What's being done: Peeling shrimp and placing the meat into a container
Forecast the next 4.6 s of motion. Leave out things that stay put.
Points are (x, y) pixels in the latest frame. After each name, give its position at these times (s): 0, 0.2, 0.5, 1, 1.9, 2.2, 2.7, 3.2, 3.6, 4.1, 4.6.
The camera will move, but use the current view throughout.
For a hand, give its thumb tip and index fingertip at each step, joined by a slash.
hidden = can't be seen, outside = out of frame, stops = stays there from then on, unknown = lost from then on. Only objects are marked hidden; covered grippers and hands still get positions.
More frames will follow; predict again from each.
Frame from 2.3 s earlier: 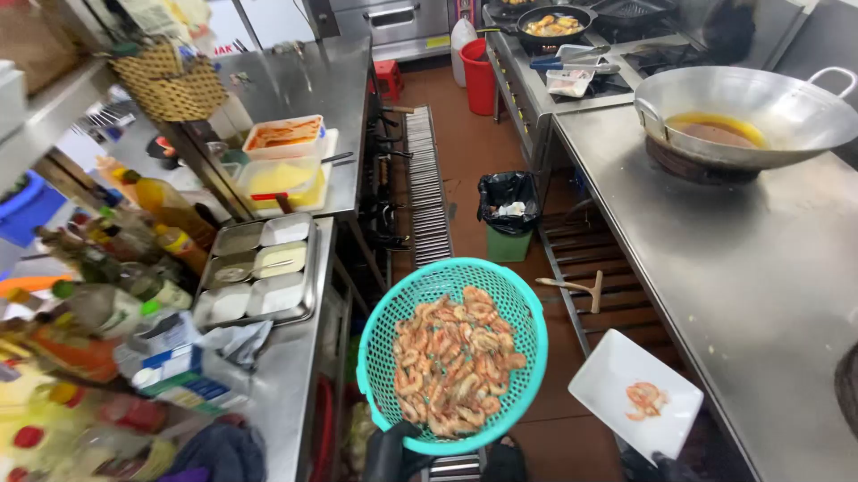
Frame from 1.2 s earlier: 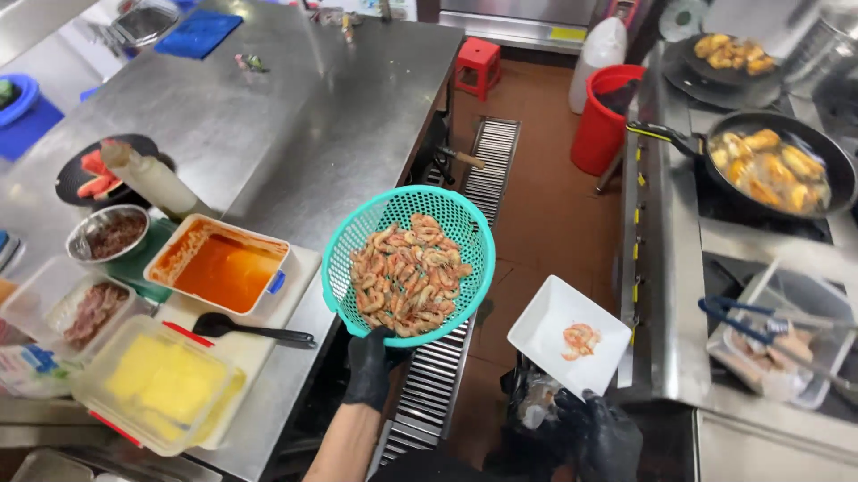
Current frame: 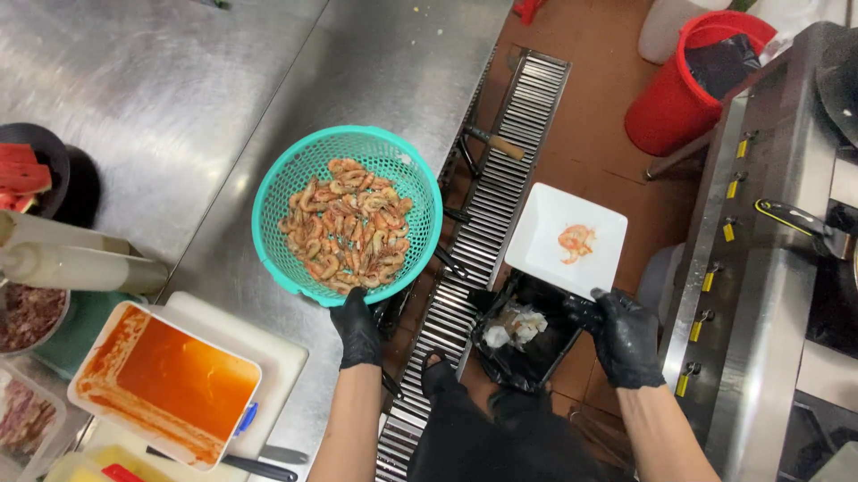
turquoise plastic colander of shrimp: (347, 216) (346, 212) (351, 211) (356, 205) (324, 222) (317, 207) (314, 196) stops
white square dish: (567, 241) (566, 213) (545, 182) (492, 145) (384, 79) stops
single shrimp: hidden hidden hidden hidden hidden hidden hidden hidden (413, 254) (440, 300) (510, 312)
left hand: (362, 278)/(342, 273) (358, 284)/(343, 281) (350, 298)/(335, 317) (411, 393)/(400, 394) (394, 253)/(381, 269) (378, 267)/(373, 274) (482, 305)/(480, 308) (471, 321)/(458, 323) (414, 252)/(409, 260) (461, 287)/(456, 286) (505, 305)/(498, 311)
right hand: (584, 281)/(585, 291) (587, 258)/(585, 265) (572, 214)/(571, 217) (515, 161)/(515, 160) (399, 72)/(420, 84) (337, 116)/(334, 122) (378, 202)/(353, 205) (352, 207)/(341, 207) (422, 242)/(402, 254) (432, 303)/(404, 296) (441, 305)/(432, 315)

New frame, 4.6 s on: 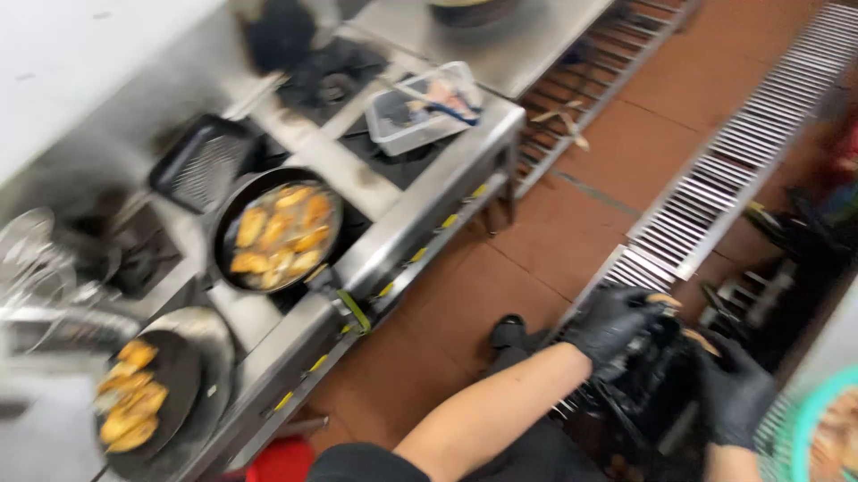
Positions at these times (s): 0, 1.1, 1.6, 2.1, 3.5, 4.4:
single shrimp: (664, 301) (752, 345) (732, 322) (773, 341) (777, 335) (763, 330)
left hand: (672, 309)/(676, 306) (745, 346)/(752, 339) (733, 330)/(724, 328) (771, 347)/(771, 341) (775, 344)/(774, 331) (754, 320)/(744, 323)
right hand: (700, 344)/(709, 337) (736, 349)/(736, 348) (780, 348)/(778, 356) (756, 339)/(742, 339) (790, 354)/(801, 356) (765, 357)/(778, 353)

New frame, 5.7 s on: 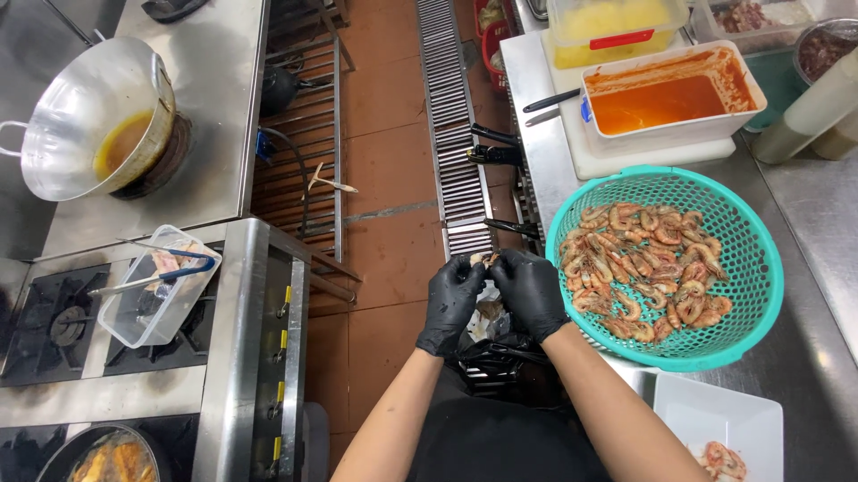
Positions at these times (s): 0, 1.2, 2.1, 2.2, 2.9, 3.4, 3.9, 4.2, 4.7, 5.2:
turquoise plastic colander of shrimp: (664, 268) (664, 268) (665, 270) (665, 268) (696, 279) (674, 248) stops
white square dish: (717, 434) (717, 434) (717, 434) (717, 434) (717, 434) (719, 428) (715, 409) (721, 413) stops
single shrimp: (481, 260) (462, 263) hidden hidden hidden hidden hidden hidden hidden hidden
single shrimp: hidden hidden hidden hidden hidden hidden (625, 247) (534, 269) (506, 299) (497, 281)
left hand: (483, 262)/(480, 269) (458, 256)/(454, 257) (519, 265)/(523, 267) (546, 272)/(549, 271) (569, 275)/(560, 238) (601, 286)/(617, 280) (623, 255)/(633, 231) (540, 273)/(526, 256) (495, 283)/(495, 279) (492, 277)/(496, 282)
right hand: (494, 260)/(498, 260) (490, 263)/(500, 268) (679, 323)/(691, 316) (703, 311)/(706, 316) (728, 420)/(748, 415) (750, 442)/(773, 442) (747, 384)/(759, 380) (614, 343)/(619, 343) (509, 307)/(511, 292) (505, 282)/(508, 277)

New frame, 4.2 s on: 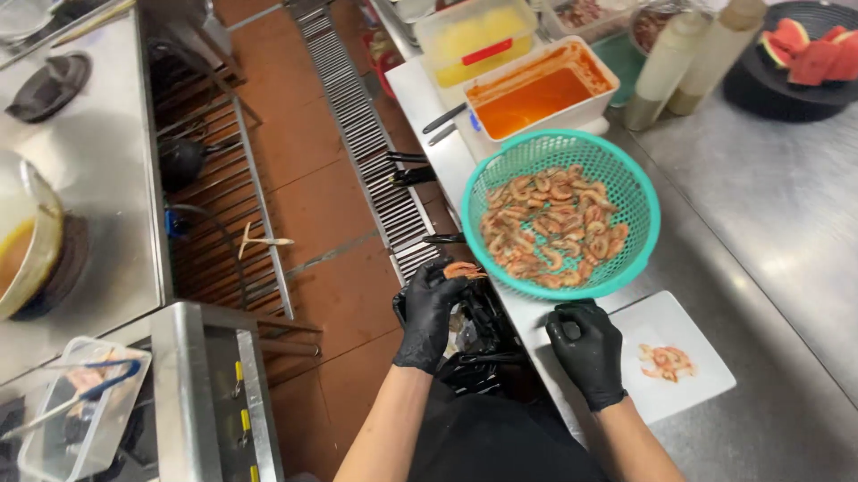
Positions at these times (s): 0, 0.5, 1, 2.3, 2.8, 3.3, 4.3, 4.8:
single shrimp: (463, 270) (444, 306) (430, 292) (415, 290) (415, 288) (414, 284) (416, 284) (404, 282)
left hand: (467, 272)/(452, 260) (430, 294)/(431, 290) (423, 289)/(429, 292) (414, 287)/(418, 294) (416, 286)/(413, 283) (418, 282)/(417, 284) (412, 276)/(410, 275) (408, 279)/(403, 267)
right hand: (553, 317)/(557, 316) (447, 313)/(444, 298) (438, 290)/(441, 285) (417, 303)/(415, 294) (410, 295)/(417, 293) (414, 291)/(421, 290) (418, 279)/(421, 278) (408, 287)/(408, 274)

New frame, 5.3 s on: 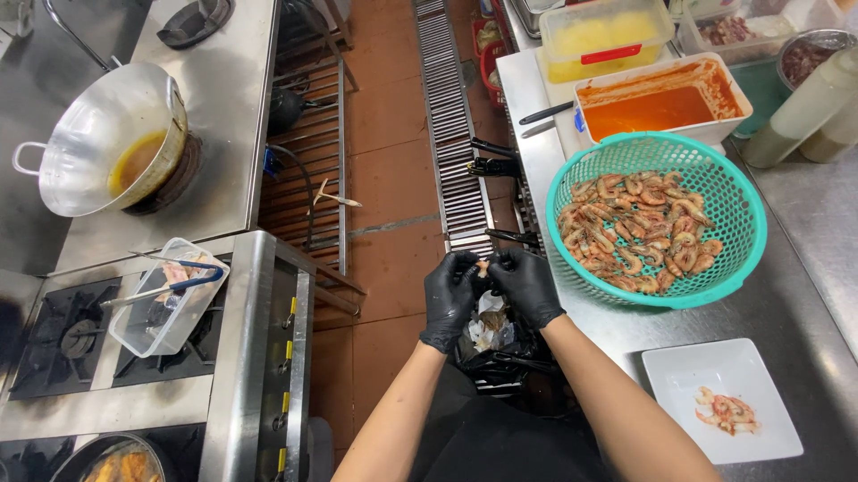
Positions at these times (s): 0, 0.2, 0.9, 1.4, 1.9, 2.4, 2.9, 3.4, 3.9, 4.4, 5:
left hand: (479, 263)/(478, 256) (468, 260)/(466, 254) (483, 269)/(481, 270) (467, 268)/(467, 273) (473, 269)/(474, 276) (475, 252)/(474, 256) (493, 261)/(487, 240) (485, 264)/(483, 240) (480, 259)/(471, 247) (478, 261)/(467, 251) (487, 264)/(482, 250)
right hand: (486, 263)/(491, 264) (498, 261)/(505, 260) (475, 269)/(478, 259) (473, 277)/(476, 269) (477, 279)/(482, 275) (481, 266)/(485, 261) (488, 253)/(493, 249) (488, 257)/(492, 250) (491, 258)/(494, 254) (493, 259)/(493, 248) (485, 263)/(491, 260)

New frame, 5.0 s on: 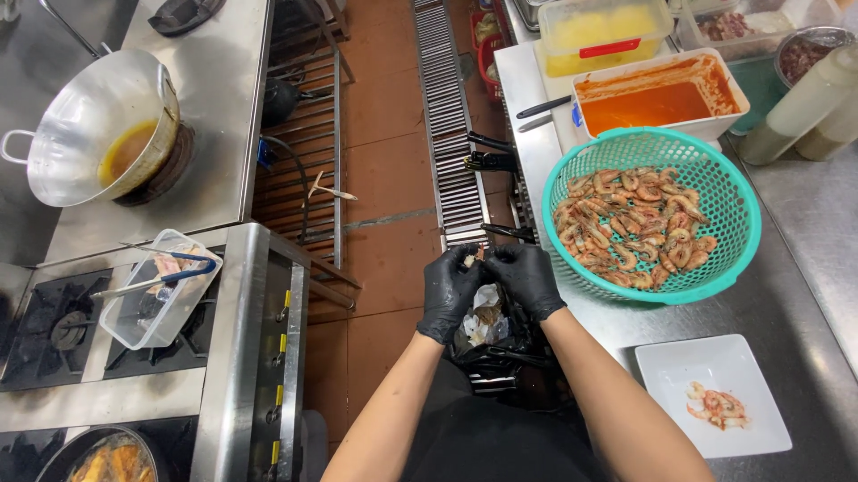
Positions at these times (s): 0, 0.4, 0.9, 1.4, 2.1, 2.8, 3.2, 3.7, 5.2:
single shrimp: (475, 257) (481, 260) (477, 256) (499, 255) hidden hidden hidden hidden hidden
single shrimp: hidden hidden hidden hidden hidden hidden (538, 256) (500, 264) (482, 264)
left hand: (484, 258)/(479, 244) (488, 263)/(479, 249) (480, 263)/(479, 249) (500, 256)/(500, 255) (523, 276)/(521, 269) (496, 283)/(489, 275) (531, 274)/(528, 254) (496, 270)/(492, 269) (475, 271)/(474, 271)
right hand: (482, 257)/(487, 254) (496, 252)/(505, 252) (482, 265)/(485, 259) (504, 261)/(512, 246) (714, 379)/(737, 372) (641, 254)/(657, 258) (533, 264)/(530, 261) (500, 271)/(498, 258) (484, 266)/(482, 266)

